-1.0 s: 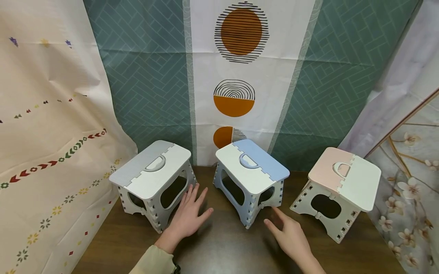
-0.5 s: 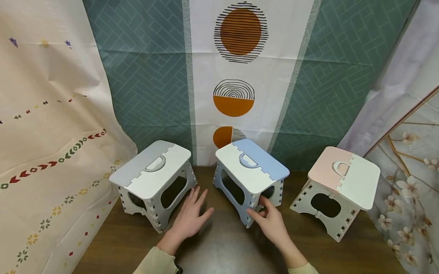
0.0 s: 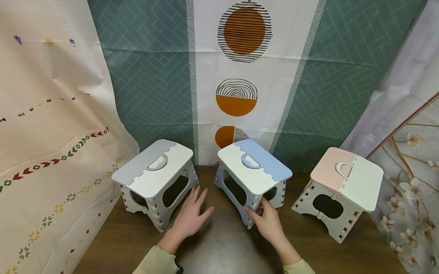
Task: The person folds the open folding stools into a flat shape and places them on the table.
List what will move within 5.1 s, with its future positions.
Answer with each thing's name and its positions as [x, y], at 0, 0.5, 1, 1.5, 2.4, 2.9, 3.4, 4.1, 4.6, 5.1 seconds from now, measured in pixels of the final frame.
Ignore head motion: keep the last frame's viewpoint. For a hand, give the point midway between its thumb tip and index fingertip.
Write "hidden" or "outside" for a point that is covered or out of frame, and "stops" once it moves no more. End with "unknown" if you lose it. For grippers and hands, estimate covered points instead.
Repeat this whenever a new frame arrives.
blue and white folding stool: [252, 179] [252, 180] [250, 183] [246, 188] stops
left hand: [207, 199] [207, 199] [205, 195] [204, 193] [213, 202] [214, 202] [216, 206] [219, 210] stops
right hand: [247, 205] [247, 204] [249, 209] [253, 211] [264, 210] [270, 206] [265, 215] stops

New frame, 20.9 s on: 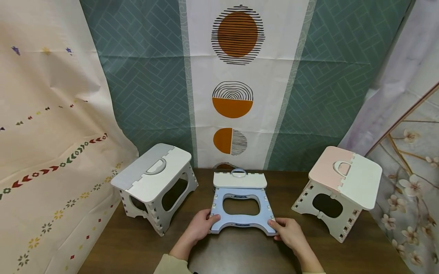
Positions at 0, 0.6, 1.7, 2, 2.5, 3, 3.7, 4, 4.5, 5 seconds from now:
left hand: [217, 216] [220, 223] [218, 222] [219, 221] [219, 221] [219, 220] [219, 219] [216, 217] [204, 216] [172, 223]
right hand: [268, 221] [267, 224] [269, 229] [269, 229] [269, 228] [269, 227] [269, 227] [269, 227] [271, 214] [259, 199]

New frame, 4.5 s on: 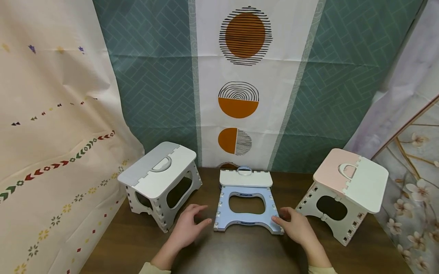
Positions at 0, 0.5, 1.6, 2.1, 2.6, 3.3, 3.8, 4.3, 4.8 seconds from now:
grey and white folding stool: [160, 183] [160, 183] [160, 183] [162, 186] [164, 189] [165, 192] stops
left hand: [208, 214] [177, 221] [157, 212] [154, 213] [146, 216] [138, 216] [132, 213] [133, 212] [139, 216]
right hand: [275, 214] [263, 199] [253, 201] [246, 203] [228, 204] [206, 203] [198, 213] [194, 223] [191, 226]

